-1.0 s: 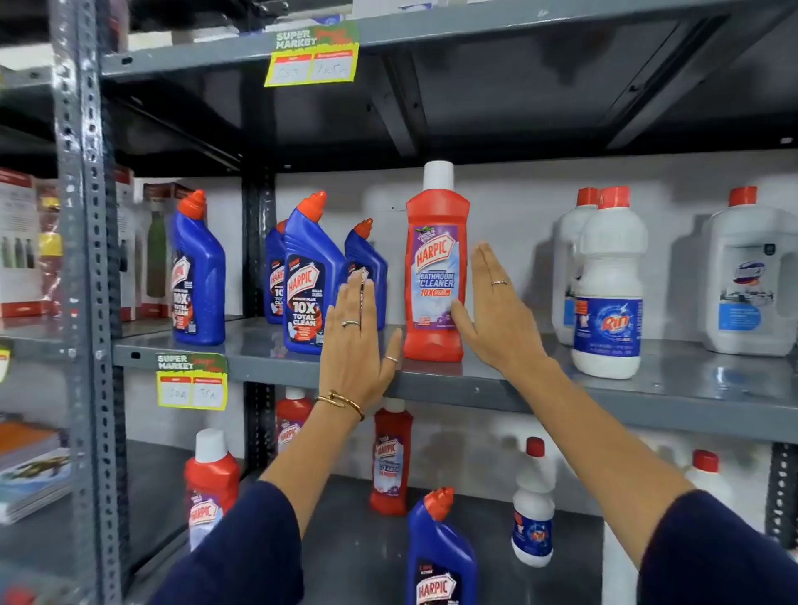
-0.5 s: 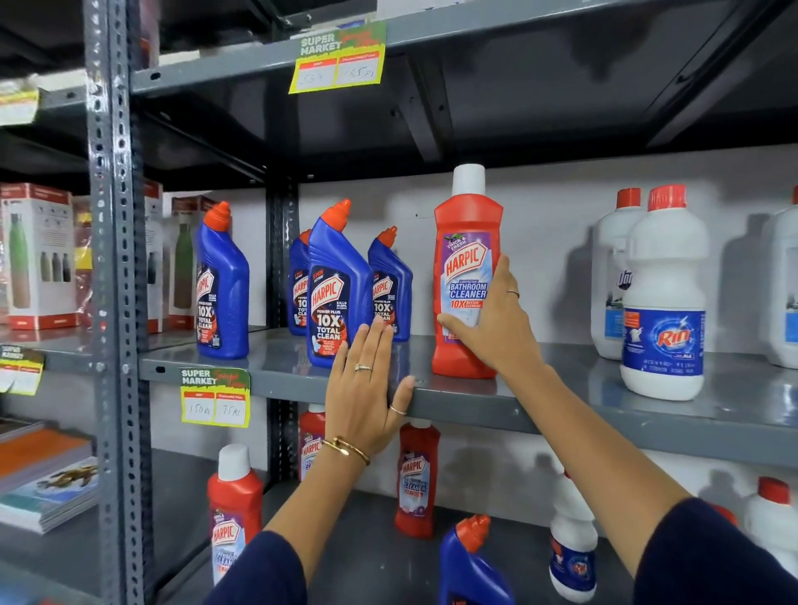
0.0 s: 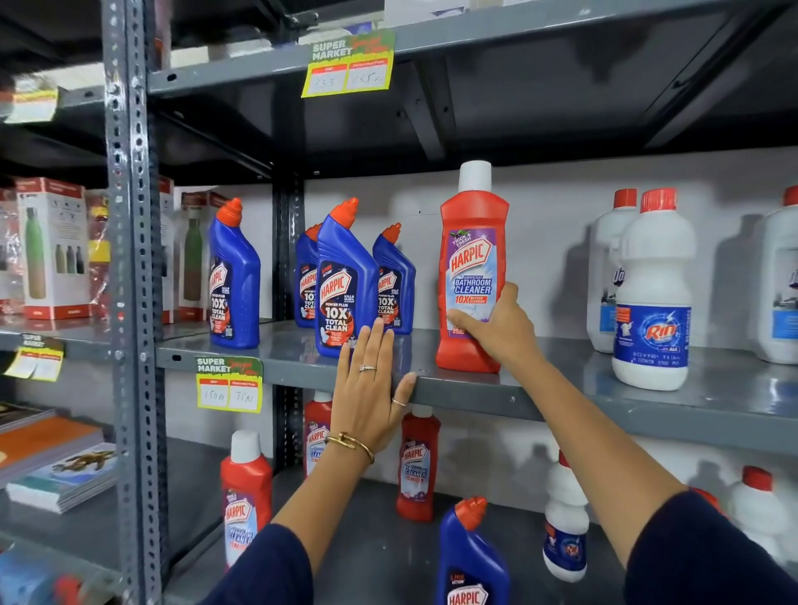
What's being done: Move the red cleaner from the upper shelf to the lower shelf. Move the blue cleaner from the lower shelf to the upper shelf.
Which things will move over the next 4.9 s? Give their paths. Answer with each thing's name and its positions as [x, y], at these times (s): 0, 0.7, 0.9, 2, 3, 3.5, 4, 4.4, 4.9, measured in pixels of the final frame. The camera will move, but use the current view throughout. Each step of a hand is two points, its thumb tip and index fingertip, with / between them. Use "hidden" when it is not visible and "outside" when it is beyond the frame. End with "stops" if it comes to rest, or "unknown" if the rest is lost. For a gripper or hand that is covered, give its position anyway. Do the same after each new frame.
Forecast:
red Harpic bathroom cleaner bottle: [471, 272] [452, 414] [420, 471] [381, 545] [428, 583] stops
blue Harpic toilet cleaner bottle: [471, 574] [471, 574] [471, 574] [471, 574] [467, 590] [472, 492] [497, 279] [465, 288] [465, 288]
left hand: [417, 366]/[389, 328] [351, 376]/[335, 332] [348, 373]/[333, 331] [345, 377]/[332, 341] [421, 391]/[394, 351] [419, 394]/[394, 350] [420, 396]/[395, 349] [421, 396]/[396, 349] [433, 384]/[398, 344]
right hand: [450, 309]/[489, 290] [413, 455]/[462, 426] [388, 511]/[433, 485] [369, 597]/[413, 556] [455, 577]/[480, 524] [464, 498]/[487, 449] [485, 263]/[534, 216] [454, 263]/[477, 229] [466, 287]/[496, 251]

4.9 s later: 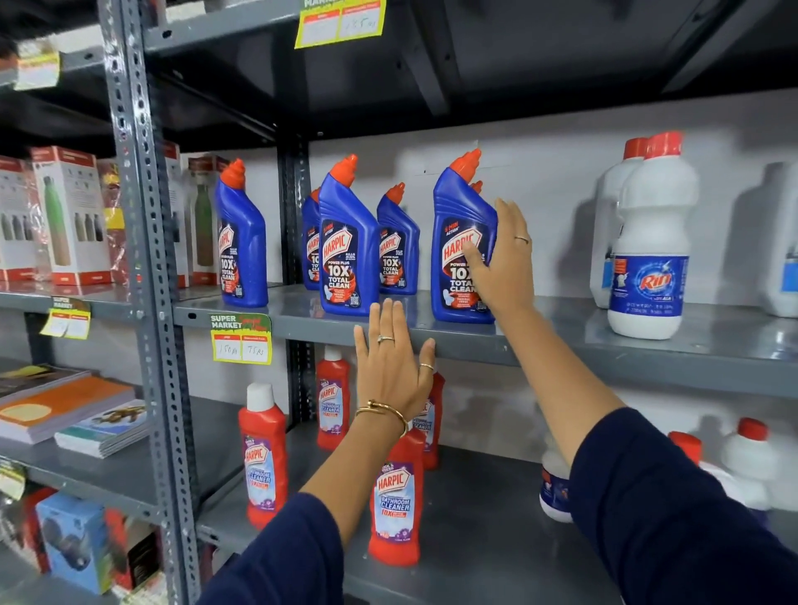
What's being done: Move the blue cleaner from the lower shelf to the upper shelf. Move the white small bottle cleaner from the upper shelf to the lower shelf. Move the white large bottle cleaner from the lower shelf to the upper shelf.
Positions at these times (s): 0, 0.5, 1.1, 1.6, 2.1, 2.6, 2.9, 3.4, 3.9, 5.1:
small white Rin bottle: [652, 240] [657, 224] [655, 237] [735, 253] [594, 518] [587, 536] [587, 536] [588, 543] stops
large white Domex bottle: [704, 472] [704, 472] [704, 472] [704, 472] [704, 472] [704, 472] [704, 472] [720, 561] [725, 546] outside
left hand: [431, 335]/[397, 298] [513, 337]/[487, 291] [550, 343]/[524, 302] [550, 344]/[524, 300] [548, 342]/[522, 298] [551, 342]/[522, 298] [552, 344]/[523, 298] [551, 345]/[525, 297] [551, 344]/[523, 299] [559, 340]/[521, 306]
right hand: [464, 242]/[496, 205] [613, 264]/[625, 230] [614, 280]/[691, 232] [648, 311]/[784, 260] [551, 541]/[602, 516] [549, 566]/[594, 535] [553, 570]/[604, 545] [628, 533]/[708, 533] [626, 519]/[723, 517] [759, 139]/outside

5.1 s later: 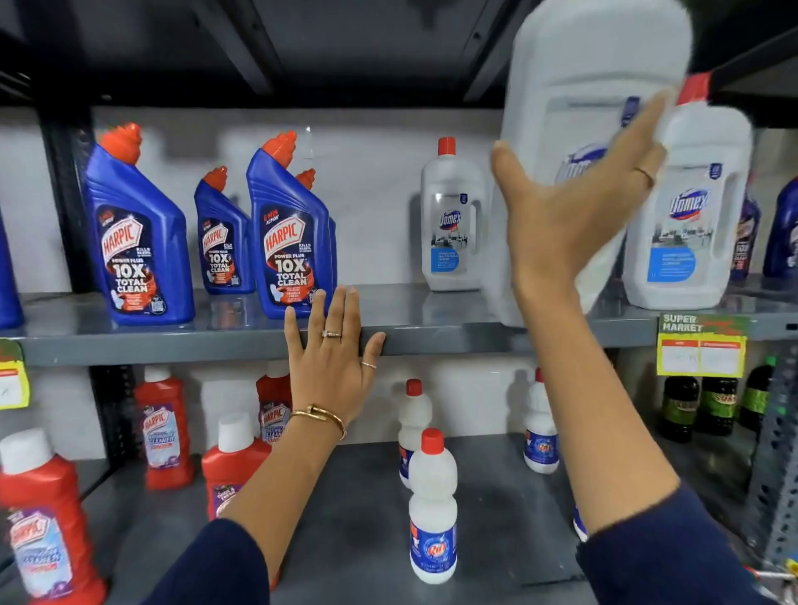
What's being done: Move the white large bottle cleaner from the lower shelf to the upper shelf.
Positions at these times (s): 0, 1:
large white Domex bottle: [580, 150] [475, 206]
right hand: [502, 137]/[660, 102] [434, 231]/[502, 212]

